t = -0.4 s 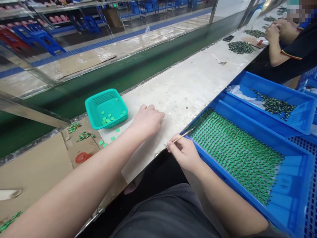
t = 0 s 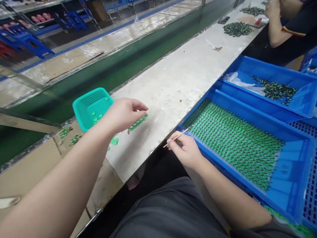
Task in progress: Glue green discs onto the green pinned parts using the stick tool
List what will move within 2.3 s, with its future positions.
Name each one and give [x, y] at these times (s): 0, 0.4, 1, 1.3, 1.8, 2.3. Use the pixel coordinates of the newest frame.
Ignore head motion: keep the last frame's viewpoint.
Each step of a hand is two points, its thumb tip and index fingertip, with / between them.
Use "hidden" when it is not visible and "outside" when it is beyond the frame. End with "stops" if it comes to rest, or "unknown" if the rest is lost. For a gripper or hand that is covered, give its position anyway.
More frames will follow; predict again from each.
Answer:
thin wooden stick tool: [177, 137] [178, 138] [176, 140] [154, 145] [150, 161] [126, 174]
left hand: [146, 114]/[147, 114] [146, 117]/[145, 120] [112, 112]/[112, 109] [109, 139]/[113, 137] [112, 134]/[109, 135] [83, 197]/[92, 194]
right hand: [167, 141]/[168, 146] [168, 142]/[169, 147] [167, 144]/[165, 148] [156, 155]/[151, 139] [150, 169]/[143, 170] [122, 171]/[125, 175]

